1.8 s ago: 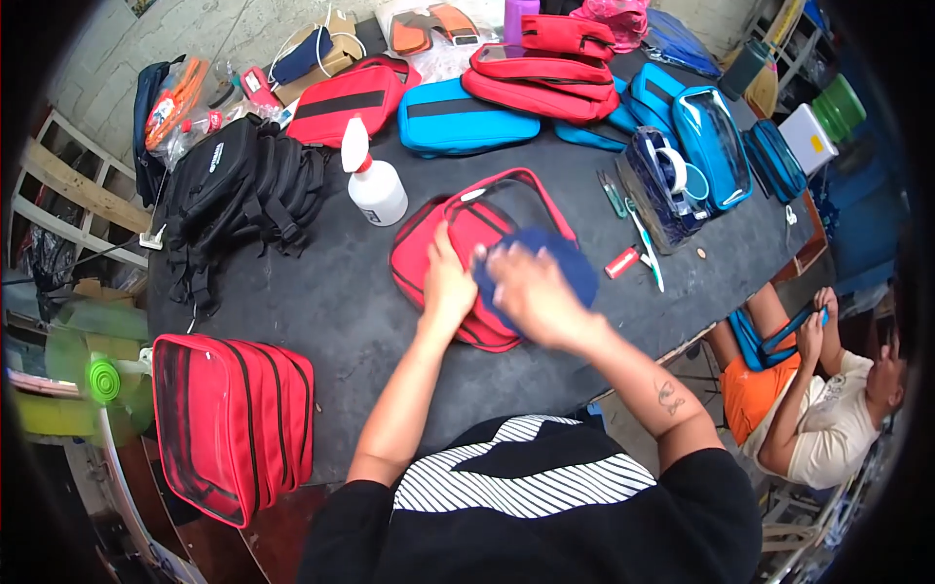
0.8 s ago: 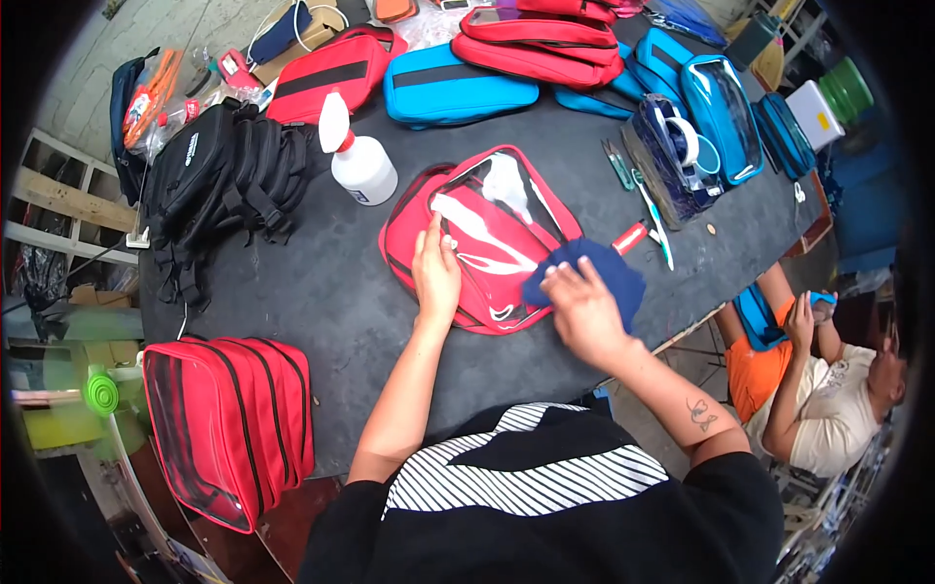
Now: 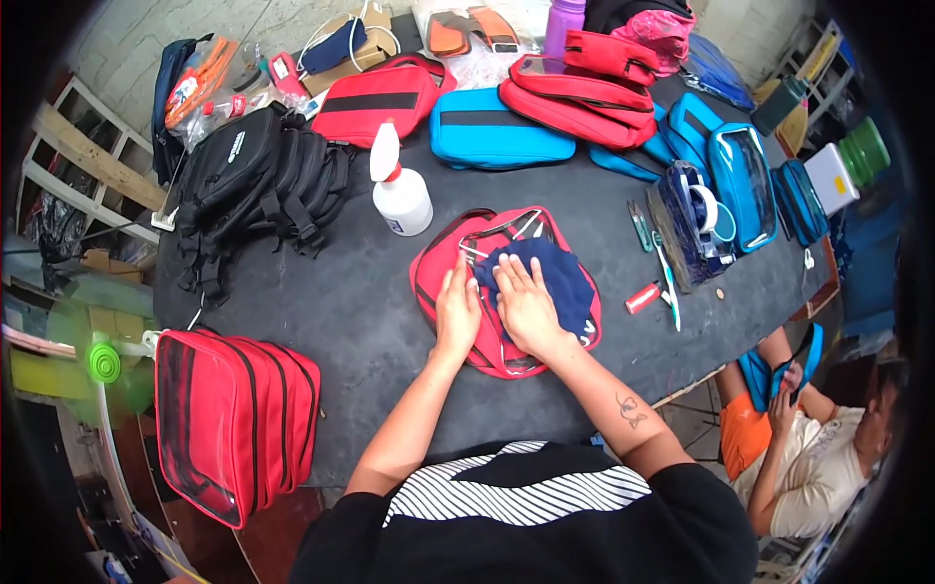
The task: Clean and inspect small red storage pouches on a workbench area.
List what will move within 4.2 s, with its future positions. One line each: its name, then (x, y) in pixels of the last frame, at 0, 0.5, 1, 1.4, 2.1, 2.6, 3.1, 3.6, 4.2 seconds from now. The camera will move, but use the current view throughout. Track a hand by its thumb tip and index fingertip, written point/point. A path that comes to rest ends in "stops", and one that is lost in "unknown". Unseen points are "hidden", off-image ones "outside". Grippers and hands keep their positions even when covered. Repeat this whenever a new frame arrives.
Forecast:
red pouch with clear window: (501, 289) (503, 290) (506, 284) (505, 279) (561, 217) (568, 267) (558, 272) (575, 244) (596, 246)
navy blue cloth: (541, 288) (555, 261) (565, 356) (569, 347) (634, 340) stops
left hand: (470, 279)/(462, 249) (471, 281)/(457, 249) (468, 278)/(451, 248) (465, 262)/(442, 245) (555, 322)/(573, 239) (575, 293)/(587, 205) (542, 263)/(565, 206) (463, 277)/(463, 258) (548, 310)/(538, 255)
right hand: (503, 297)/(501, 269) (515, 252)/(526, 227) (535, 349)/(548, 325) (552, 361)/(542, 340) (662, 195)/(634, 194) (673, 179)/(612, 174) (621, 190)/(619, 201) (635, 165)/(633, 183) (663, 125)/(656, 145)

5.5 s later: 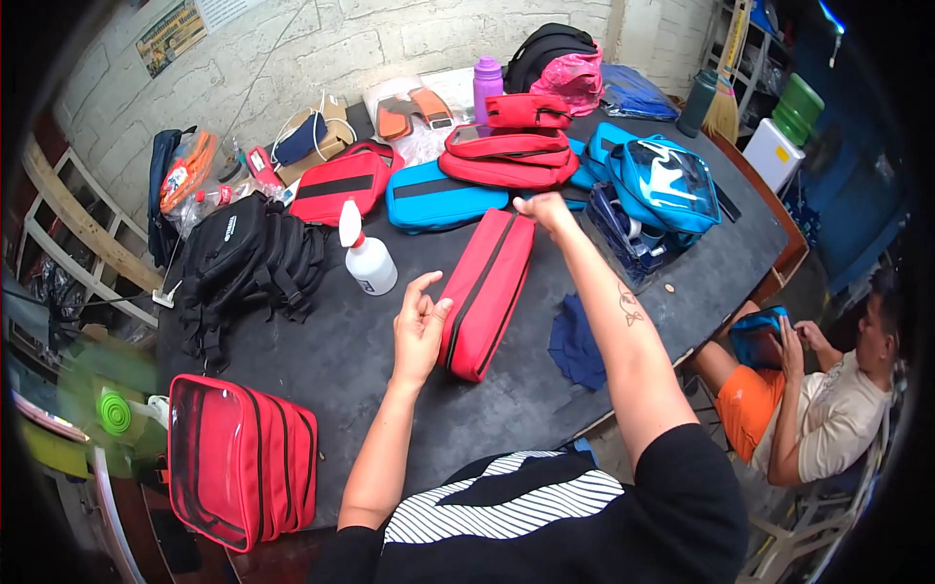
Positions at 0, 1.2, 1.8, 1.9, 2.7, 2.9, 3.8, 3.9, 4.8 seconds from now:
red pouch with clear window: (485, 293) (501, 258) (473, 284) (475, 287) (481, 293) (483, 291) (465, 264) (467, 255) (441, 280)
left hand: (447, 299)/(438, 277) (387, 234)/(400, 224) (379, 279)/(388, 257) (391, 272)/(380, 253) (476, 301)/(490, 269) (476, 303)/(486, 271) (395, 295)/(397, 274) (393, 282)/(400, 265) (342, 307)/(361, 299)
right hand: (511, 201)/(521, 212) (579, 266)/(575, 254) (568, 236)/(524, 233) (588, 231)/(540, 235) (540, 287)/(553, 281) (542, 280)/(552, 270) (571, 236)/(535, 231) (563, 230)/(542, 219) (570, 225)/(527, 242)

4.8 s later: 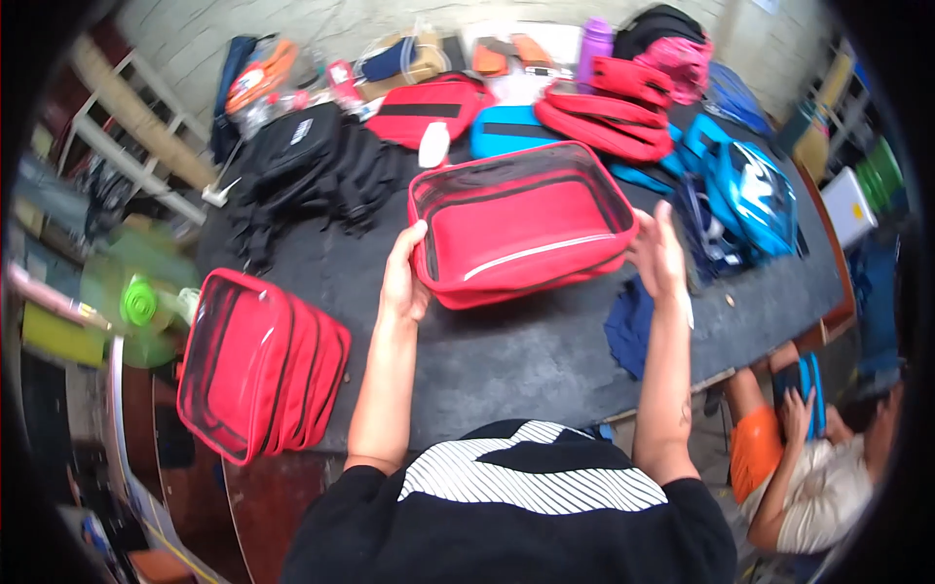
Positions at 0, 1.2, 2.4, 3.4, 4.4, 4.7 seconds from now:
red pouch with clear window: (522, 223) (228, 327) (208, 345) stops
red pouch with clear window: (631, 82) (631, 82) (631, 82) (590, 157) (550, 260) (560, 249)
left hand: (417, 224)/(439, 220) (169, 389)/(147, 381) (214, 501)/(178, 503) (497, 305)/(488, 285) (504, 250)/(523, 258) (508, 237)/(534, 244)
right hand: (664, 205)/(616, 209) (576, 216)/(546, 234) (538, 107)/(539, 91) (624, 248)/(624, 237) (607, 281)/(607, 269) (628, 255)/(626, 247)

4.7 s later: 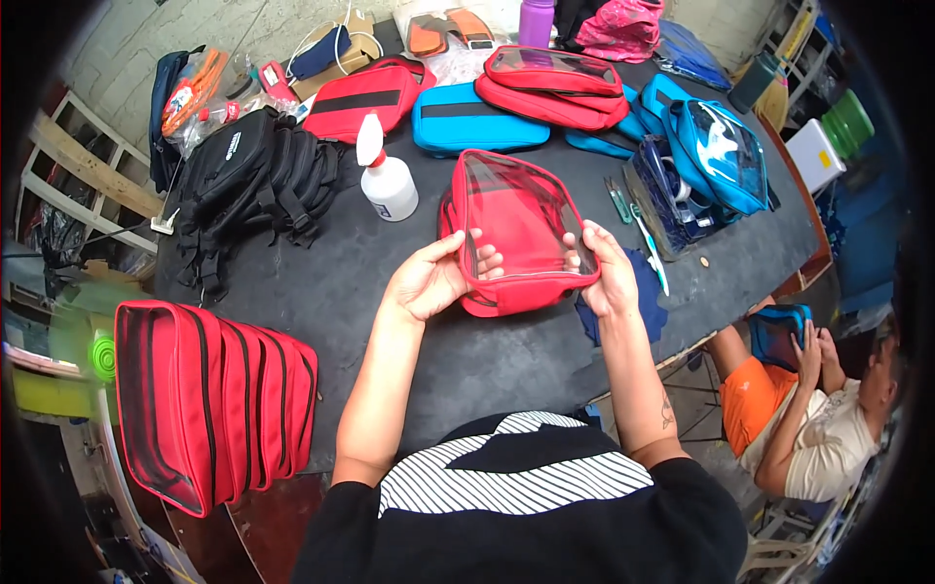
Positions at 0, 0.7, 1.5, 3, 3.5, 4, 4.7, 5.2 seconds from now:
red pouch with clear window: (514, 234) (492, 218) (493, 214) (512, 236) stops
green thread snips: (619, 201) (619, 201) (532, 282) (507, 275) (490, 281) (485, 282) (483, 278) (485, 273)
left hand: (455, 230)/(485, 233) (474, 244)/(461, 229) (509, 257)/(482, 205) (468, 282)/(466, 275) (460, 271)/(461, 269) (458, 270)/(462, 270) (453, 264)/(445, 242) (454, 263)/(450, 239)
right hand: (588, 231)/(586, 222) (616, 218)/(621, 200) (525, 290)/(538, 277) (508, 283)/(513, 266) (494, 288)/(498, 276) (493, 291)/(497, 279) (492, 286)/(494, 272) (490, 278)/(496, 267)

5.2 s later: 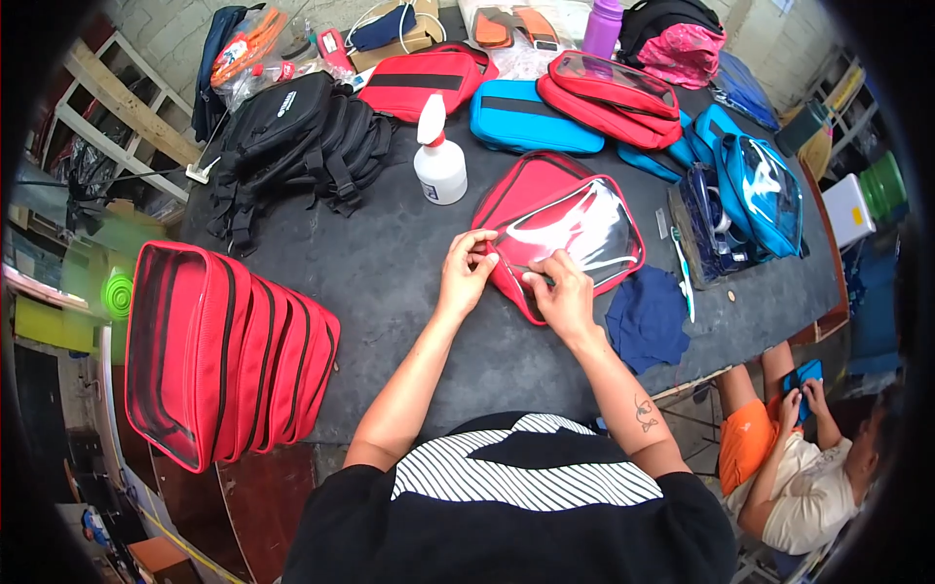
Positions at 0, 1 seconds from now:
green thread snips: (527, 270) (525, 230)
right hand: (528, 276)/(535, 267) (532, 250)/(541, 248)

